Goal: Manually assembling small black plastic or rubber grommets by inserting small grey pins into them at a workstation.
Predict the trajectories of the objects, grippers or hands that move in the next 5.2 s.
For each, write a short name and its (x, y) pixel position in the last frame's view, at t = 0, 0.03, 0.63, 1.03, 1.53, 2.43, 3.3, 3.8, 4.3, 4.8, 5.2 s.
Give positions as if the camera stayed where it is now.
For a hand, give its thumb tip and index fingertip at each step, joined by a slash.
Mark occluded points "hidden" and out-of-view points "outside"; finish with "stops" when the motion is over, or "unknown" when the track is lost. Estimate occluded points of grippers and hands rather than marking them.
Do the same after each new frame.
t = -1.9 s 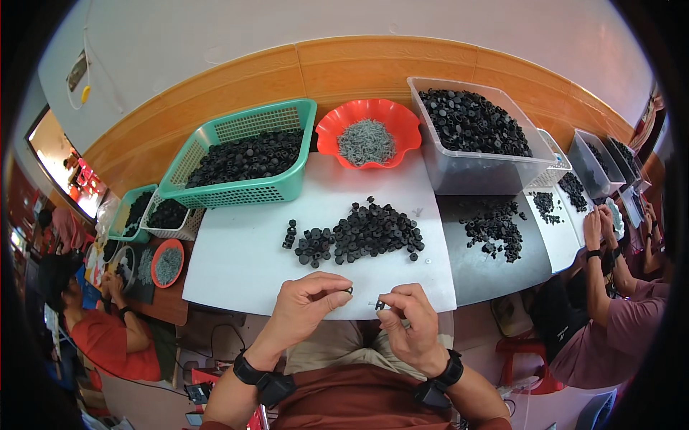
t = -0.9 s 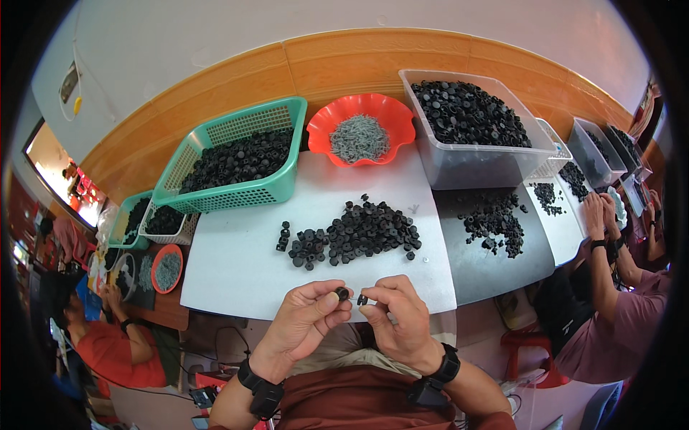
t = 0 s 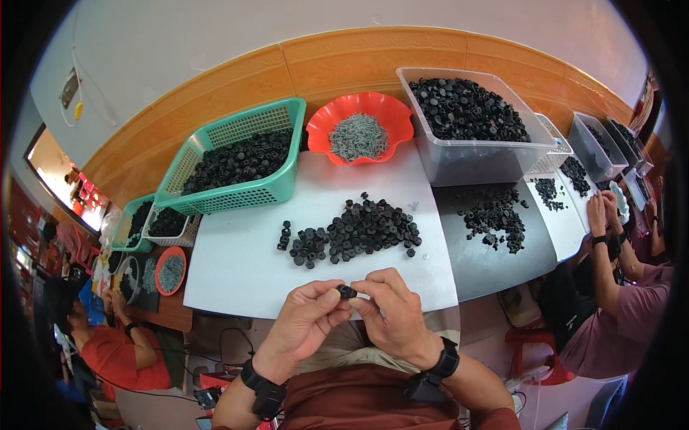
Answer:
black grommet with grey pin: (352, 293) (352, 293) (354, 292) (356, 295) (361, 298) (373, 303) (375, 310) (376, 314) (377, 312) (378, 306) (378, 301)
black round grommet cap: (343, 291) (343, 291) (349, 289) (352, 292) (358, 295) (369, 302) (371, 309) (372, 313) (374, 311) (375, 305) (375, 301)
left hand: (329, 292)/(339, 282) (329, 292)/(339, 282) (338, 292)/(345, 285) (343, 296)/(349, 287) (349, 300)/(356, 290) (364, 307)/(370, 297) (366, 318)/(368, 313) (367, 315)/(364, 308) (371, 312)/(366, 300) (373, 306)/(368, 297) (371, 308)/(371, 295)
right hand: (351, 302)/(357, 285) (351, 301)/(356, 285) (356, 300)/(357, 285) (360, 301)/(360, 286) (367, 305)/(366, 291) (374, 307)/(378, 300) (376, 323)/(371, 306) (372, 326)/(368, 305) (371, 322)/(369, 306) (372, 319)/(371, 304) (381, 309)/(380, 297)

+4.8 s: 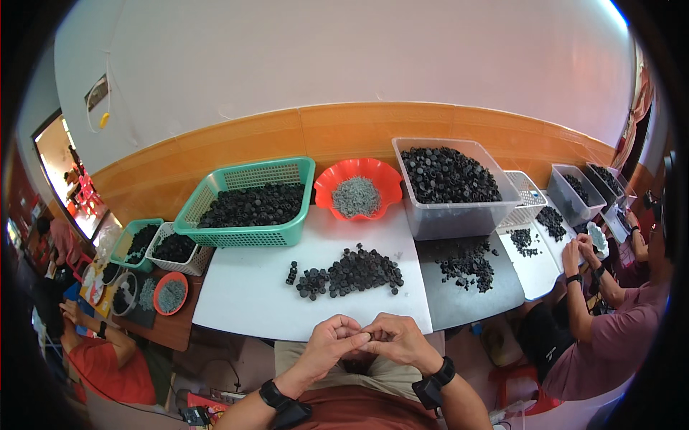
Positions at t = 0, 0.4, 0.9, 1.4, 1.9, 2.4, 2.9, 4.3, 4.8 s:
left hand: (363, 334)/(359, 328) (361, 336)/(361, 327) (251, 227)/(248, 219) (288, 290)/(284, 278) (298, 288)/(293, 277) (295, 291)/(293, 280) stops
right hand: (362, 345)/(362, 334) (370, 337)/(369, 329) (370, 334)/(370, 328) (373, 333)/(373, 327) (373, 333)/(373, 327) (374, 336)/(373, 330) (374, 334)/(372, 330) (412, 261)/(404, 254) (410, 257)/(406, 254)

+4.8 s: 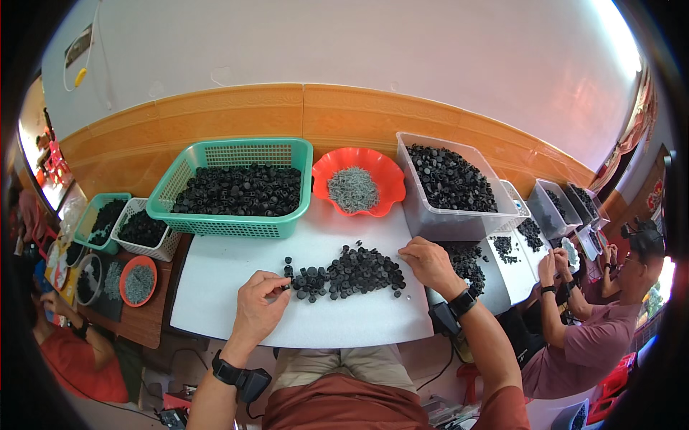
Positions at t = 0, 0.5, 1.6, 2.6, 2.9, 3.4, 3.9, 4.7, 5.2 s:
black round grommet cap: (285, 287) (285, 286) (357, 303) hidden hidden hidden hidden (371, 315) (372, 323)
small grey pin: hidden (408, 256) (401, 273) (400, 306) (403, 301) hidden hidden hidden hidden
left hand: (288, 294)/(290, 280) (287, 293)/(288, 280) (367, 307)/(363, 285) (396, 311)/(395, 309) (396, 314)/(395, 314) (390, 316)/(388, 314) (386, 315)/(384, 314) (363, 313)/(371, 307) (362, 322)/(370, 313)
right hand: (405, 257)/(402, 254) (410, 257)/(410, 254) (406, 274)/(403, 274) (403, 305)/(404, 304) (405, 306)/(409, 302) (407, 265)/(407, 262) (407, 309)/(396, 299) (398, 322)/(396, 312) (385, 326)/(386, 318)

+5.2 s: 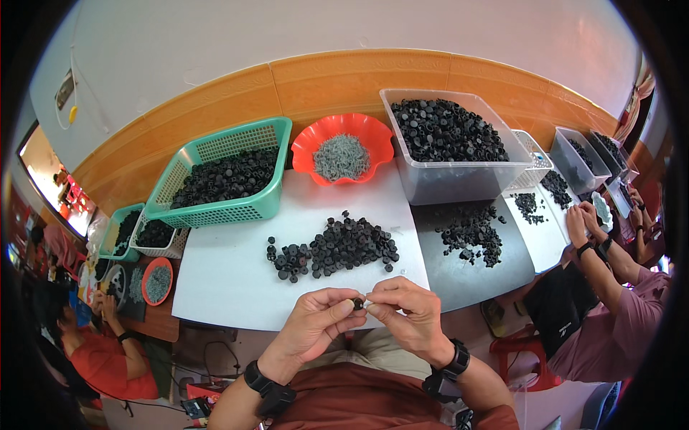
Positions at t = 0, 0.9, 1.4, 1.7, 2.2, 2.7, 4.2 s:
black round grommet cap: (357, 303) (335, 300) (324, 298) (324, 298) (324, 298) hidden hidden
small grey pin: (367, 303) (376, 306) (375, 305) (375, 304) (358, 304) (342, 304) (347, 322)
small black grommet insert: hidden hidden hidden hidden hidden (336, 307) (342, 320)
left hand: (344, 303)/(357, 292) (338, 304)/(340, 295) (300, 292)/(294, 283) (301, 288)/(297, 279) (313, 298)/(312, 287) (335, 315)/(325, 293) (340, 324)/(338, 306)
right hand: (369, 307)/(367, 298) (380, 308)/(379, 299) (379, 307)/(378, 300) (380, 307)/(379, 299) (363, 306)/(361, 297) (346, 309)/(342, 299) (345, 331)/(334, 308)

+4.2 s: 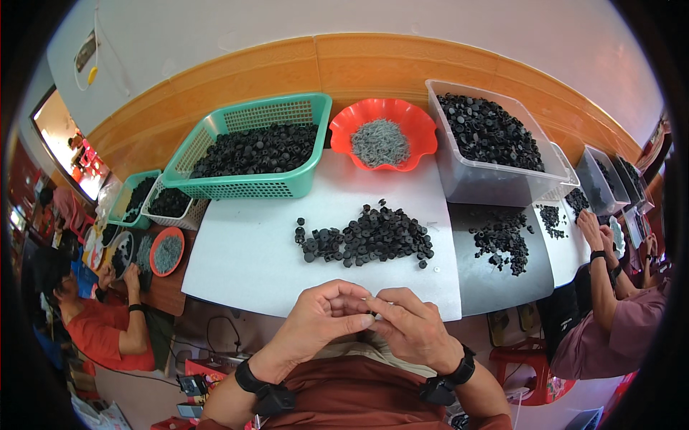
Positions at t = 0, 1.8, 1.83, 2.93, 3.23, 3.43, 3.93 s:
black round grommet cap: hidden (357, 296) (358, 294) (370, 298) (367, 298) (370, 300) (374, 300)
small grey pin: (377, 316) (383, 300) (383, 298) (387, 301) (386, 304) (388, 304) hidden
small black grommet insert: (372, 314) (390, 301) (390, 299) (396, 301) (381, 302) stops
left hand: (370, 318)/(369, 299) (357, 302)/(354, 289) (358, 301)/(355, 289) (356, 299)/(364, 287) (350, 298)/(360, 286) (352, 300)/(363, 287) (360, 303)/(369, 289)
right hand: (372, 325)/(367, 300) (386, 308)/(393, 293) (386, 308)/(393, 292) (394, 305)/(396, 291) (379, 308)/(383, 291) stops

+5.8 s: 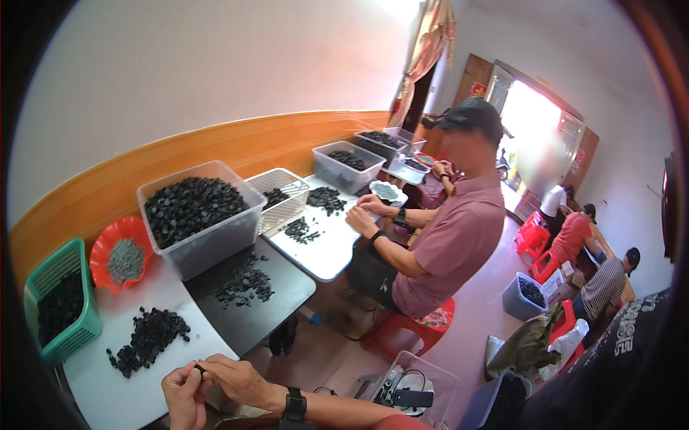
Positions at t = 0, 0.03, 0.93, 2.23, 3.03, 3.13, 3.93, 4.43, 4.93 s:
left hand: (192, 369)/(194, 364) (194, 368)/(196, 363) (223, 368)/(230, 366) (229, 396)/(227, 385) (230, 400)/(228, 390) (230, 401)/(226, 391) (223, 409)/(217, 398) (232, 411)/(227, 399) (231, 413)/(227, 403)
right hand: (213, 372)/(200, 360) (216, 371)/(202, 359) (237, 374)/(228, 363) (233, 398)/(233, 393) (233, 407)/(228, 396) (231, 409)/(228, 398) (228, 414)/(223, 405) (235, 414)/(230, 405) (235, 419)/(230, 408)

